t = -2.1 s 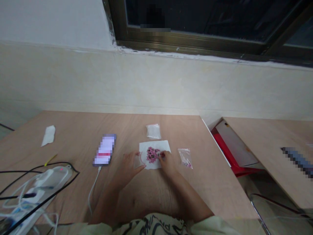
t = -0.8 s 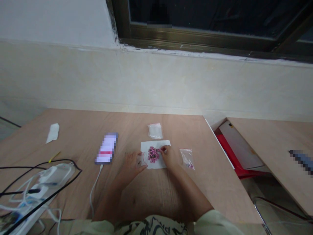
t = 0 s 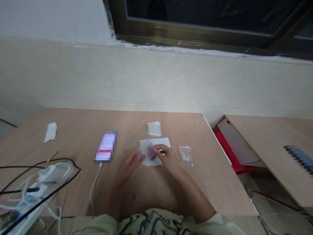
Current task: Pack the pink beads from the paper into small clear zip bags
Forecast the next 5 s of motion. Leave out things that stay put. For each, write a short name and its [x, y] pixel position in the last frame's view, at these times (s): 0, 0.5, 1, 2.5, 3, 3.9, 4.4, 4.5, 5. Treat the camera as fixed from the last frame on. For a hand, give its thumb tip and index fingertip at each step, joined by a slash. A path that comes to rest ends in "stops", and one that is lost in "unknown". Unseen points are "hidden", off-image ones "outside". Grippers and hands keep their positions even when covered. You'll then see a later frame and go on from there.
right hand: [154, 149]/[152, 151] [160, 148]/[159, 145] [160, 148]/[158, 148] [160, 146]/[159, 145] [159, 149]/[158, 145] [157, 143]/[157, 144] [153, 146]/[151, 148] [152, 148]/[150, 150] [158, 149]/[157, 145]

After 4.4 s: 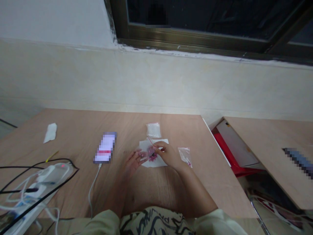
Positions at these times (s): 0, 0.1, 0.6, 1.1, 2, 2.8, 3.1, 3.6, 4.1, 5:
small clear zip bag: [147, 151] [147, 151] [143, 148] [144, 146] [147, 153] [146, 148] [141, 148] [140, 146] [141, 149] [147, 154]
left hand: [139, 154]/[141, 151] [140, 154]/[141, 151] [136, 154]/[138, 152] [134, 151]/[139, 150] [140, 157]/[141, 154] [139, 155]/[141, 151] [134, 155]/[136, 152] [133, 151]/[137, 149] [137, 158]/[138, 153] [140, 161]/[141, 155]
right hand: [153, 147]/[151, 149] [152, 148]/[149, 151] [158, 150]/[156, 147] [158, 149]/[155, 148] [155, 146]/[153, 145] [159, 144]/[157, 143] [157, 159]/[157, 156] [158, 157]/[157, 156] [161, 158]/[160, 157] [161, 148]/[160, 148]

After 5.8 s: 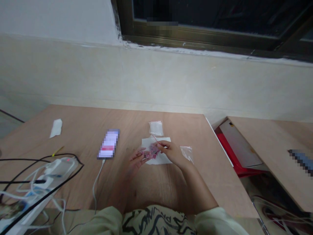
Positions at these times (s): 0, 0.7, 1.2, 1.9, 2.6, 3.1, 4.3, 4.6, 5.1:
small clear zip bag: [149, 148] [147, 142] [143, 144] [143, 143] [150, 146] [151, 152] [146, 155] stops
left hand: [144, 156]/[145, 150] [138, 148]/[142, 145] [134, 151]/[140, 148] [135, 150]/[141, 147] [144, 154]/[145, 151] [146, 161]/[148, 156] [142, 153]/[141, 157] [141, 151]/[142, 152] [141, 152]/[142, 152]
right hand: [157, 145]/[153, 146] [159, 150]/[160, 149] [159, 151]/[158, 150] [159, 152]/[158, 152] [160, 141]/[158, 144] [159, 145]/[159, 148] [152, 153]/[153, 153] [150, 156]/[150, 156] [149, 160]/[152, 158]

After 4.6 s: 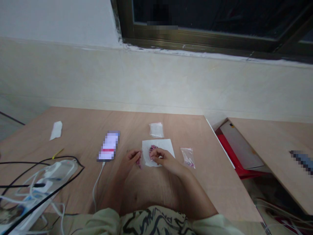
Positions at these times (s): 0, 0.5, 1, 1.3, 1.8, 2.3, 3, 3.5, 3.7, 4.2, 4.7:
small clear zip bag: [145, 157] [145, 158] [147, 155] [146, 158] [146, 152] [138, 151] [146, 151] [148, 154] [149, 155] [151, 155] [152, 156]
left hand: [142, 153]/[143, 154] [142, 154]/[142, 154] [143, 150]/[143, 150] [143, 152]/[143, 152] [139, 156]/[140, 156] [139, 155]/[138, 154] [143, 156]/[143, 155] [142, 157]/[143, 153] [142, 150]/[144, 146] [145, 150]/[147, 151] [146, 153]/[147, 154]
right hand: [151, 158]/[151, 159] [149, 162]/[153, 160] [154, 155]/[154, 155] [152, 162]/[153, 160] [152, 156]/[154, 157] [159, 155]/[157, 150] [157, 146]/[156, 145] [154, 151]/[150, 149] [152, 153]/[149, 154] [156, 148]/[158, 151] [157, 150]/[159, 153]

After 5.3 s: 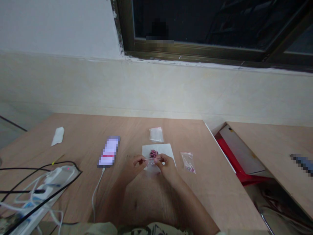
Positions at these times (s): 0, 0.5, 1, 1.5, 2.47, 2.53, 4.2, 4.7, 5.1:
small clear zip bag: [152, 166] [152, 165] [173, 162] [187, 159] stops
small clear zip bag: hidden hidden hidden hidden [155, 151] [152, 156] [145, 167] [140, 169] [142, 168]
left hand: [148, 162]/[148, 165] [149, 157]/[149, 160] [139, 160]/[140, 163] [139, 164]/[140, 167] [139, 158]/[142, 156] [142, 159]/[144, 158] unknown

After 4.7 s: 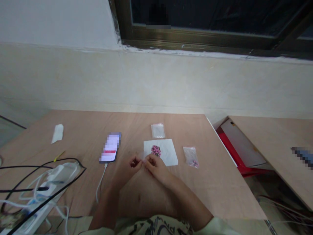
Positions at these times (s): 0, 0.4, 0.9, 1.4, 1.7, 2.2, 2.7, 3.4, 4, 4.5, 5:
small clear zip bag: [143, 165] [144, 164] [142, 165] [146, 159] [141, 160] [141, 159] [144, 158] [147, 157] stops
left hand: [141, 162]/[139, 165] [144, 161]/[142, 167] [140, 165]/[144, 155] [148, 165]/[147, 152] [145, 165]/[145, 155] [146, 165]/[145, 154] [149, 163]/[147, 154] [150, 161]/[149, 152] stops
right hand: [146, 159]/[148, 165] [145, 158]/[149, 165] [146, 167]/[148, 171] [154, 153]/[155, 161] [161, 157]/[161, 156] [161, 156]/[161, 157] [161, 156]/[159, 153] [157, 152]/[156, 151] [158, 152]/[157, 150] [162, 151]/[160, 150] [159, 150]/[158, 148]

